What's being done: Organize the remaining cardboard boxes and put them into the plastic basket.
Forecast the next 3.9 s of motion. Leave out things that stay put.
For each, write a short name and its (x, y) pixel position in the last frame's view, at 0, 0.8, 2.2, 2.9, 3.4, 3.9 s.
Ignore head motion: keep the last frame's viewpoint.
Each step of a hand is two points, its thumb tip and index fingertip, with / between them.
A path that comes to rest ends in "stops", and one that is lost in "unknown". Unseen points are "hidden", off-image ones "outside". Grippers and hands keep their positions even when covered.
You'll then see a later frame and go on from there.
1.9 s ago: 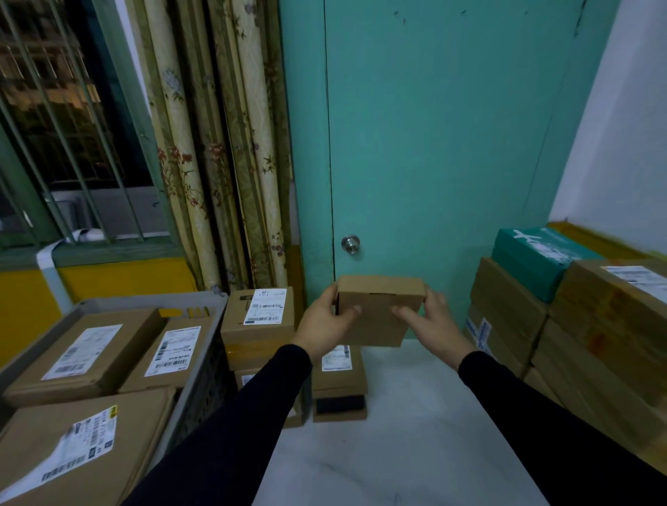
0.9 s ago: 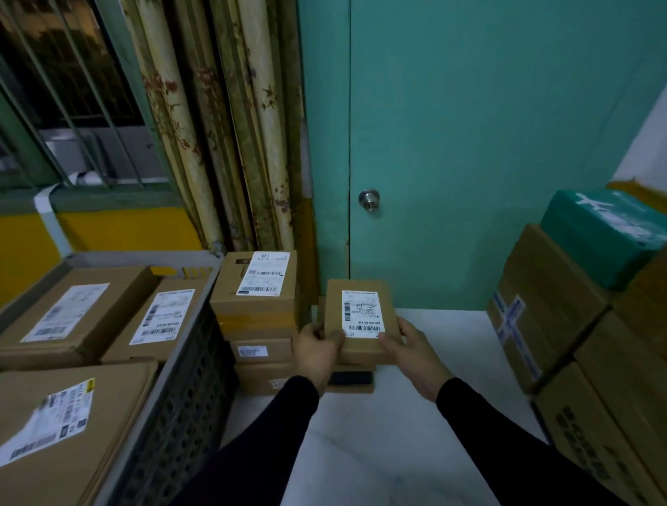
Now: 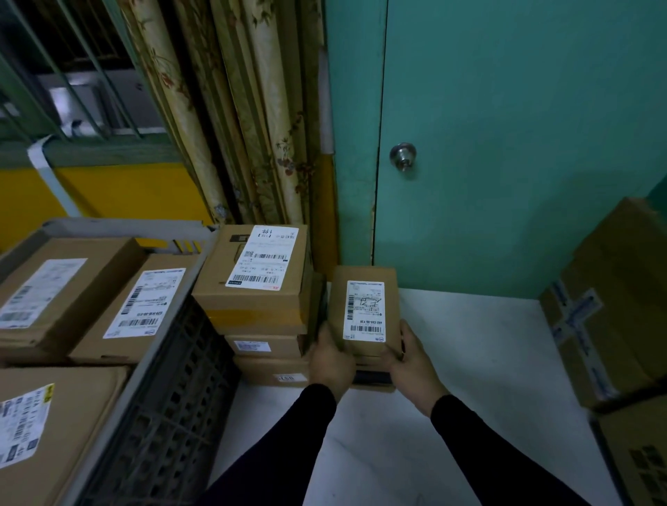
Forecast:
cardboard box with orange printed tape: outside outside outside outside (633, 294) (400, 391)
left hand: (341, 346)/(334, 324) (343, 349)/(336, 332) outside outside unknown

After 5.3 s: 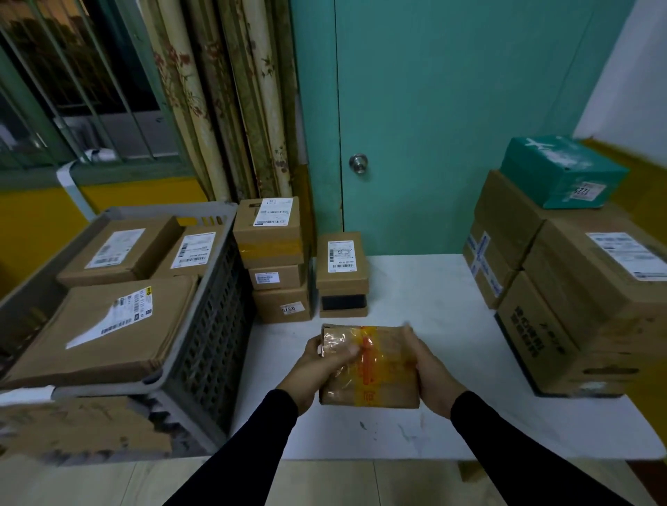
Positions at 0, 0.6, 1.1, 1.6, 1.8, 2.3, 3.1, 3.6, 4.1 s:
cardboard box with orange printed tape: (369, 365) (382, 335) (386, 327) (381, 352) (381, 349) (382, 345) (384, 330) stops
left hand: (359, 344)/(339, 336) (380, 349)/(359, 315) (378, 344)/(360, 309) (377, 308)/(352, 296) (382, 319)/(359, 299) (377, 316)/(359, 297) (378, 322)/(355, 295) (379, 319)/(354, 290) (360, 299)/(358, 296)
right hand: (398, 321)/(381, 334) (389, 351)/(398, 318) (390, 346)/(402, 310) (389, 311)/(398, 296) (384, 319)/(394, 296) (387, 316)/(395, 296) (389, 325)/(410, 288) (389, 323)/(415, 289) (425, 290)/(416, 297)

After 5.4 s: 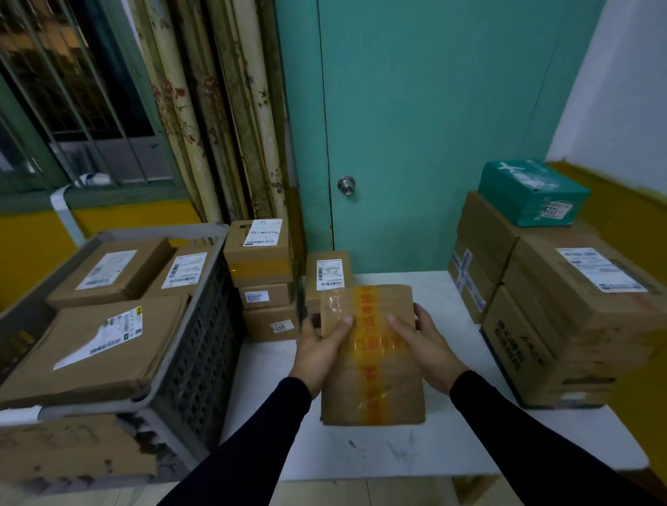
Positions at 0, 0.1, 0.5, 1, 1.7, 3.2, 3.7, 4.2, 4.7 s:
cardboard box with orange printed tape: (371, 355) (369, 357) (366, 353) (356, 339) (370, 338) (380, 329) (380, 331) (377, 325) (377, 325)
left hand: (354, 314)/(331, 309) (360, 312)/(341, 303) (358, 317)/(344, 304) (336, 299)/(327, 292) (357, 293)/(332, 288) (323, 268)/(349, 285) (355, 321)/(357, 296) (364, 311)/(361, 293) (361, 310)/(358, 295)
right hand: (386, 313)/(394, 302) (377, 315)/(383, 301) (373, 319)/(379, 301) (400, 286)/(378, 284) (396, 300)/(378, 313) (433, 271)/(401, 284) (405, 289)/(382, 299) (383, 314)/(385, 302) (396, 300)/(386, 299)

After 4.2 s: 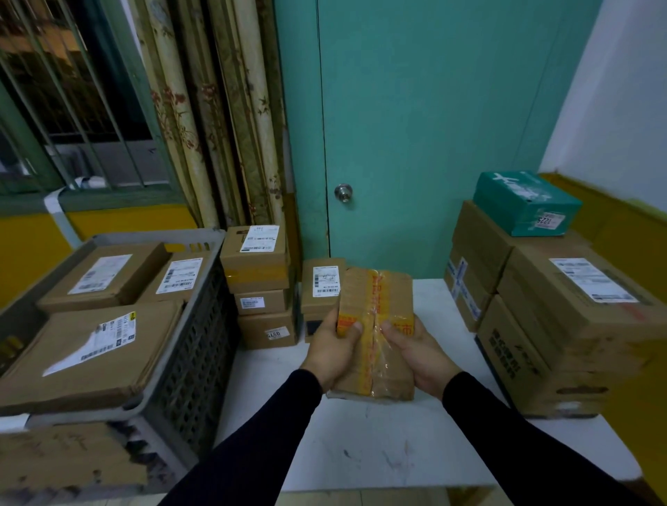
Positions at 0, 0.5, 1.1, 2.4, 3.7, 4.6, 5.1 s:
cardboard box with orange printed tape: (373, 334) (373, 333) (355, 323) (259, 370) (251, 371) stops
cardboard box with red printed stripe: (575, 304) (575, 304) (575, 304) (575, 304) (575, 304) (575, 304) (559, 311)
left hand: (361, 319)/(357, 301) (358, 319)/(354, 303) (319, 300)/(313, 299) (244, 367)/(235, 361) (255, 394)/(255, 368) (499, 286)/(490, 295) (606, 292)/(553, 301)
right hand: (379, 323)/(381, 310) (392, 309)/(382, 308) (388, 312)/(376, 320) (284, 364)/(286, 360) (275, 397)/(269, 391) (619, 277)/(609, 284) (661, 302)/(663, 315)

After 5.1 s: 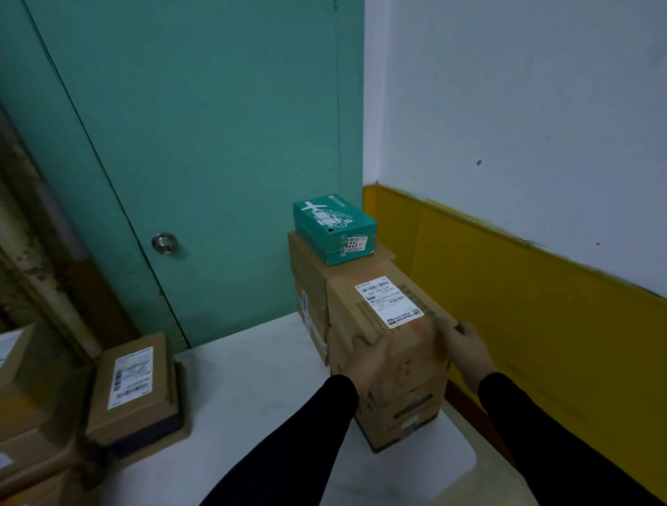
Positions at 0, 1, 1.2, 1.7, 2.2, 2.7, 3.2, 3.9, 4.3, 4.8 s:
cardboard box with red printed stripe: (388, 326) (248, 431) (243, 452) (242, 455) (248, 469) (246, 452) (239, 446) (232, 436) (232, 449) (229, 448)
left hand: (393, 321)/(368, 330) (165, 450)/(171, 440) (162, 473)/(167, 464) (168, 470)/(167, 463) (123, 459)/(151, 471) (168, 487)/(148, 479) (165, 486)/(150, 450) (136, 452)/(110, 457) (137, 453)/(138, 448) (136, 452)/(134, 442)
right hand: (439, 312)/(448, 318) (192, 435)/(207, 423) (183, 460)/(199, 442) (178, 467)/(207, 439) (214, 442)/(227, 426) (215, 473)/(229, 434) (197, 471)/(214, 432) (198, 436)/(222, 411) (180, 443)/(189, 426) (176, 446)/(188, 421)

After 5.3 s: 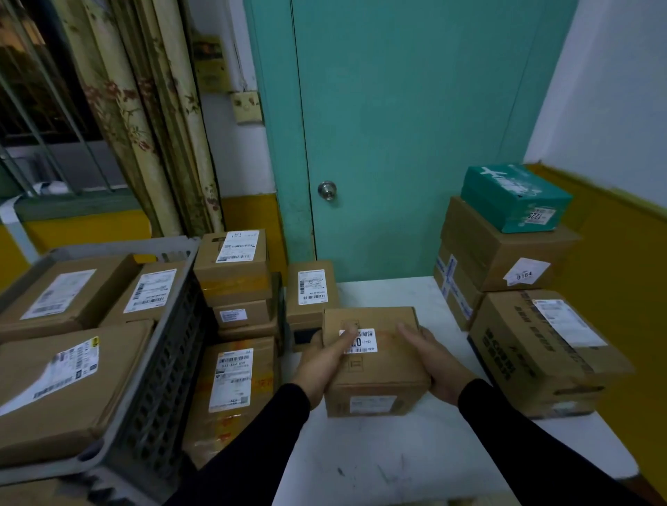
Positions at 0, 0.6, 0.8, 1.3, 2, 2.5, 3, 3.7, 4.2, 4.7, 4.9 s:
cardboard box with red printed stripe: (374, 360) (372, 359) (374, 358) (383, 364) (371, 343) (369, 349) (367, 359) (356, 342) (368, 346) (388, 350) (384, 344)
left hand: (359, 328)/(349, 326) (359, 340)/(345, 329) (361, 344)/(345, 331) (349, 331)/(353, 337) (357, 339)/(346, 326) (357, 322)/(333, 320) (349, 316)/(342, 319) (330, 306)/(334, 322) (331, 305)/(317, 300) (378, 319)/(362, 310) (371, 318)/(361, 312)
right hand: (395, 321)/(395, 327) (380, 342)/(394, 330) (381, 347)/(395, 331) (423, 314)/(400, 331) (380, 345)/(392, 319) (384, 333)/(388, 318) (382, 318)/(380, 324) (406, 303)/(384, 308) (399, 309)/(381, 321) (396, 310)/(393, 309) (387, 313)/(389, 304)

